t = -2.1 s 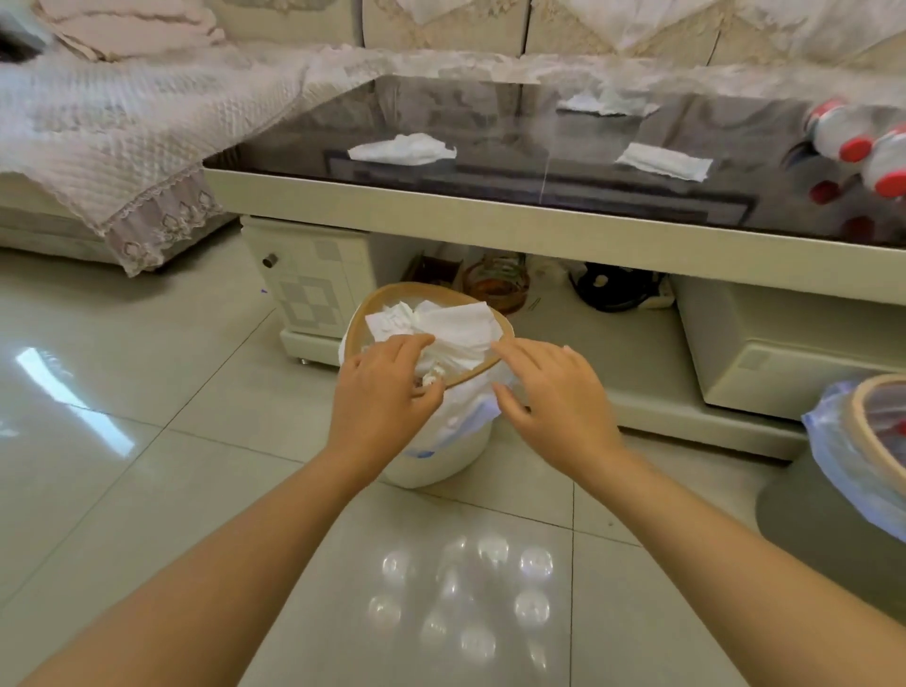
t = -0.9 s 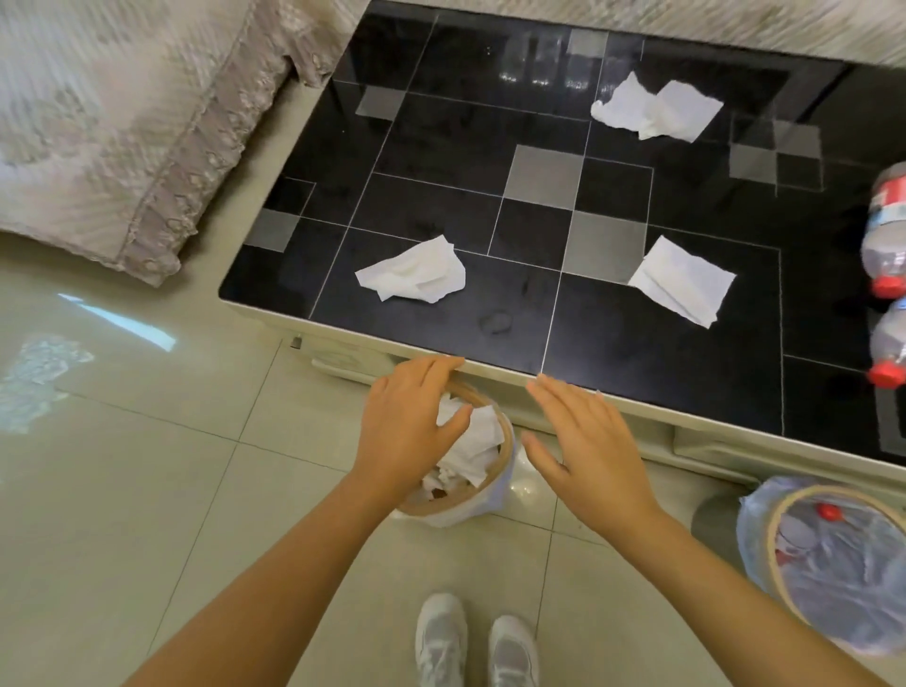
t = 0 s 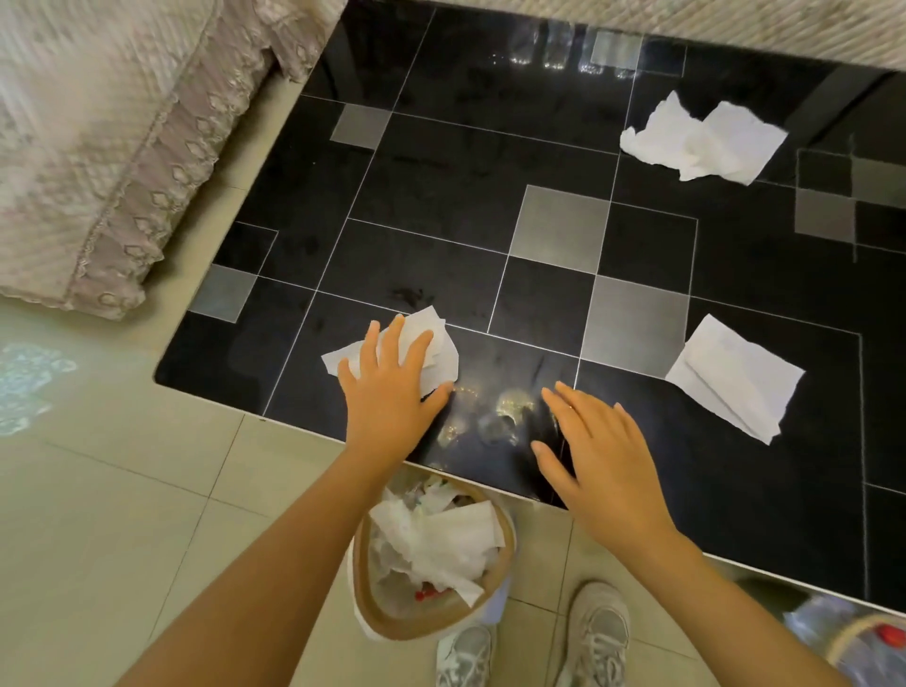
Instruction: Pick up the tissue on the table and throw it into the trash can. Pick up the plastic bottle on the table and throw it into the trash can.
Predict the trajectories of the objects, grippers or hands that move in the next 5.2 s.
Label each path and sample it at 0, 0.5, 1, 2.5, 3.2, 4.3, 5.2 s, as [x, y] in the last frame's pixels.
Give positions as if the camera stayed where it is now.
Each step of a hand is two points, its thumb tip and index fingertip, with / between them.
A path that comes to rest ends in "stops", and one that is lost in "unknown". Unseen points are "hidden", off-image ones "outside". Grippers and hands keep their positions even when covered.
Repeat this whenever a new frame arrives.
crumpled white tissue: [401, 356] [428, 352] [553, 348] hidden hidden hidden hidden
large crumpled white tissue: [704, 142] [704, 142] [704, 142] [704, 142] [704, 142] [772, 170] [845, 281]
left hand: [450, 380]/[426, 331] [436, 365]/[444, 338] [543, 364]/[568, 341] [429, 471]/[426, 429] [702, 359]/[681, 296] [774, 170]/[790, 167] [835, 283]/[867, 271]
right hand: [540, 442]/[549, 399] [555, 421]/[559, 384] [703, 387]/[717, 347] [483, 476]/[482, 440] [836, 423]/[844, 375] outside outside

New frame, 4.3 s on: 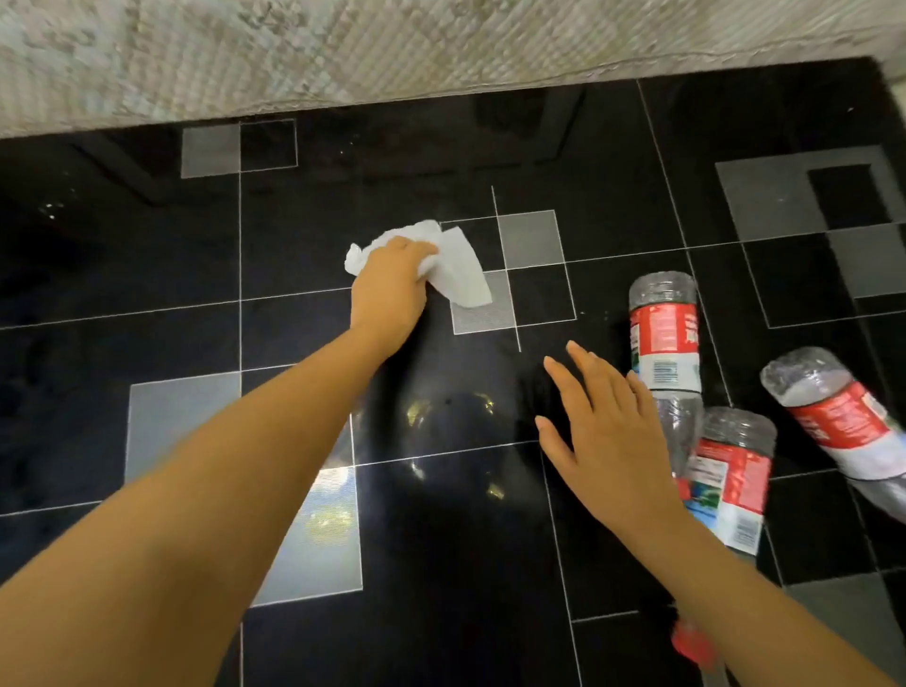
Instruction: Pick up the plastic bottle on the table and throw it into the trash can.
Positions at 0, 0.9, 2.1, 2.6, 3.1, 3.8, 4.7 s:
large crumpled white tissue: [425, 259] [514, 388] hidden outside outside outside hidden
red-capped plastic bottle: [668, 368] [656, 366] outside outside outside outside outside
red-capped plastic bottle: [725, 513] [725, 513] [725, 513] [725, 513] [725, 513] [725, 513] [727, 533]
left hand: [414, 270]/[436, 256] [497, 402]/[527, 373] unknown
right hand: [546, 414]/[557, 361] [680, 407]/[622, 357] outside outside outside outside outside

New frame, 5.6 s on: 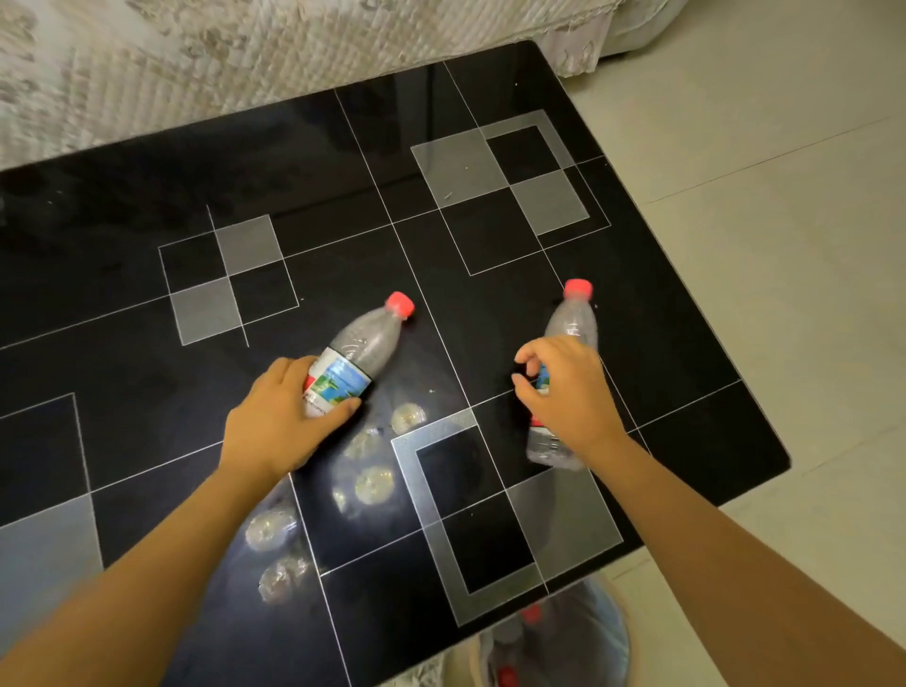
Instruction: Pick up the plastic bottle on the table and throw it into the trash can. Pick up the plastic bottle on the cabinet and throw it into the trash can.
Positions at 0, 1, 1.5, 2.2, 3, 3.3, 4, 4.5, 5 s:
red-capped plastic bottle: [347, 365] [519, 602] [544, 667] [575, 626] [575, 626] [575, 626] [575, 626] hidden hidden
red-capped plastic bottle: [563, 375] [643, 596] [592, 665] [591, 667] [597, 655] [597, 655] [597, 655] hidden hidden
left hand: [358, 400]/[325, 363] [559, 666]/[508, 588] outside/[531, 652] outside/[546, 670] unknown
right hand: [517, 375]/[520, 358] [645, 683]/[684, 577] outside/[625, 663] outside/[612, 666] unknown

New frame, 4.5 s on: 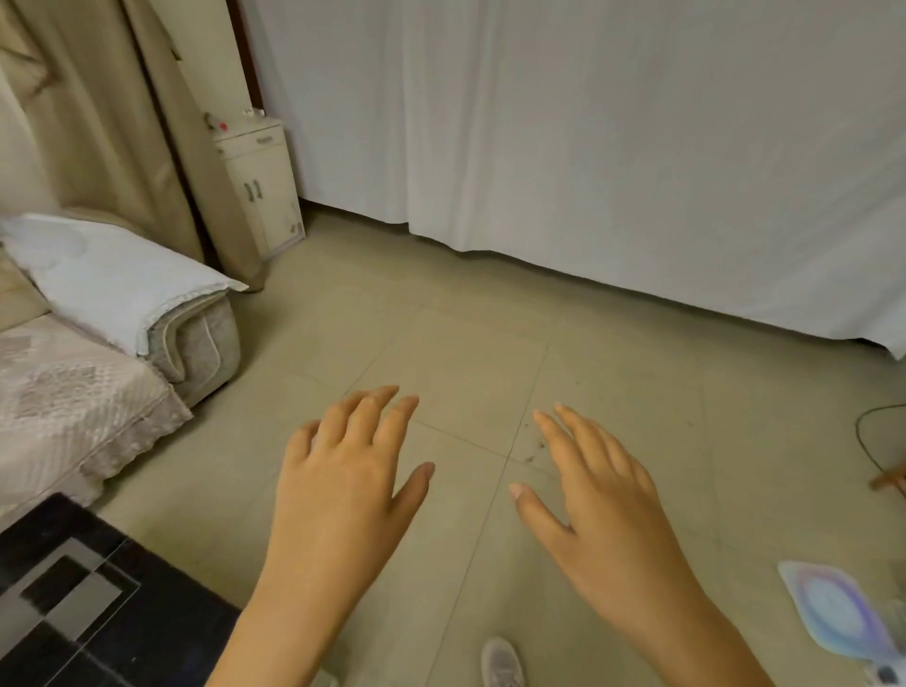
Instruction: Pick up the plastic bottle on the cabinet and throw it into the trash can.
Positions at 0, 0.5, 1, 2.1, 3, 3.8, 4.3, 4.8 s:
left hand: [425, 472]/[403, 408] [455, 275]/[435, 253] [397, 194]/[385, 173] [344, 127]/[332, 117] [296, 99]/[287, 94] [260, 91]/[251, 85] [239, 89]/[231, 84] [211, 124]/[216, 120]
right hand: [531, 489]/[535, 399] [508, 261]/[502, 239] [440, 163]/[439, 154] [364, 103]/[361, 97] [312, 77]/[306, 79] [273, 68]/[269, 72] [250, 85]/[246, 88] [232, 92]/[229, 97]

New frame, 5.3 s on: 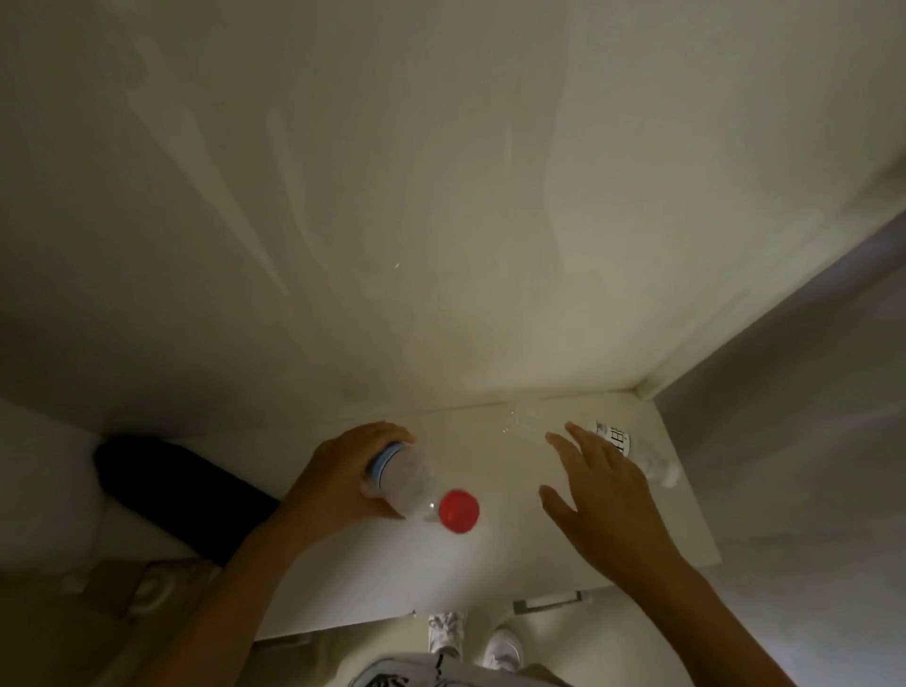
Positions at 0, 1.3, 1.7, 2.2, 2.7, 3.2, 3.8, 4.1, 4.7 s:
red-capped plastic bottle: [403, 479] [448, 479] [485, 552] outside hidden hidden hidden hidden hidden
white-capped clear plastic bottle: [595, 441] [569, 484] [621, 501] outside hidden hidden hidden hidden hidden
left hand: [414, 524]/[421, 439] [476, 504]/[437, 442] [543, 602]/[461, 514] outside unknown
right hand: [536, 486]/[549, 430] [560, 504]/[594, 439] [650, 585]/[665, 437] outside unknown

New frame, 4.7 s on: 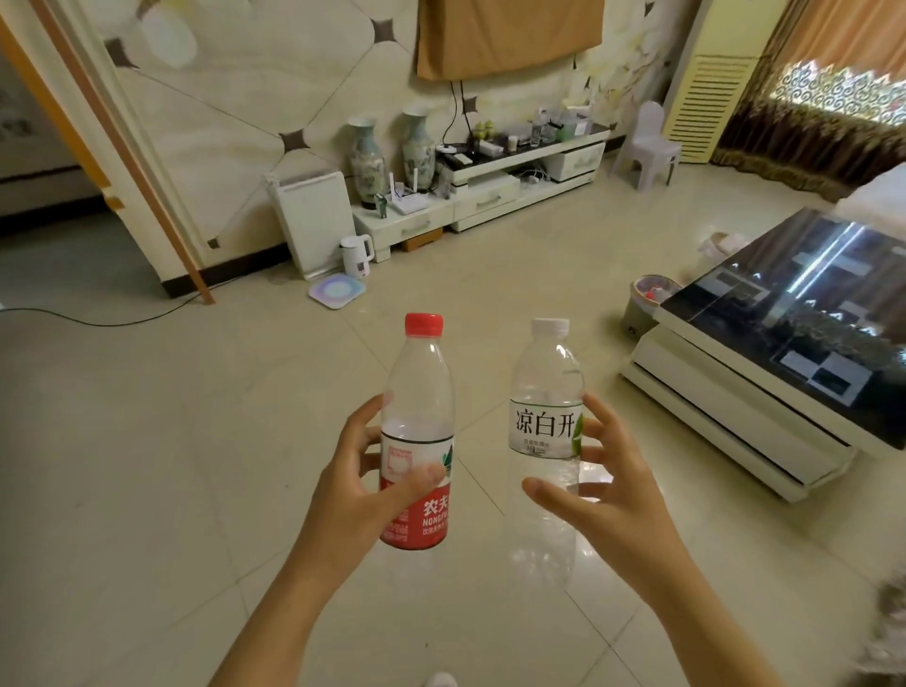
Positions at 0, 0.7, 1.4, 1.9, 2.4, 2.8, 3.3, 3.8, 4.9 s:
red-capped plastic bottle: [418, 443] [489, 199] [529, 130] [558, 103] [585, 81] [620, 71] [682, 81] [730, 114] [685, 276]
white-capped clear plastic bottle: [545, 453] [553, 206] [580, 133] [599, 115] [628, 98] [653, 95] [703, 102] [734, 124] [663, 278]
left hand: [438, 476]/[393, 390] [500, 206]/[472, 181] [535, 131]/[521, 121] [563, 104]/[551, 95] [588, 85]/[581, 75] [621, 72]/[621, 66] [680, 81]/[687, 79] [723, 113]/[741, 113] [675, 273]/[692, 279]
right hand: [525, 491]/[577, 389] [543, 221]/[571, 174] [571, 141]/[596, 115] [591, 125]/[612, 98] [620, 104]/[643, 86] [644, 97]/[670, 86] [693, 105]/[722, 95] [723, 124]/[753, 122] [662, 272]/[663, 282]

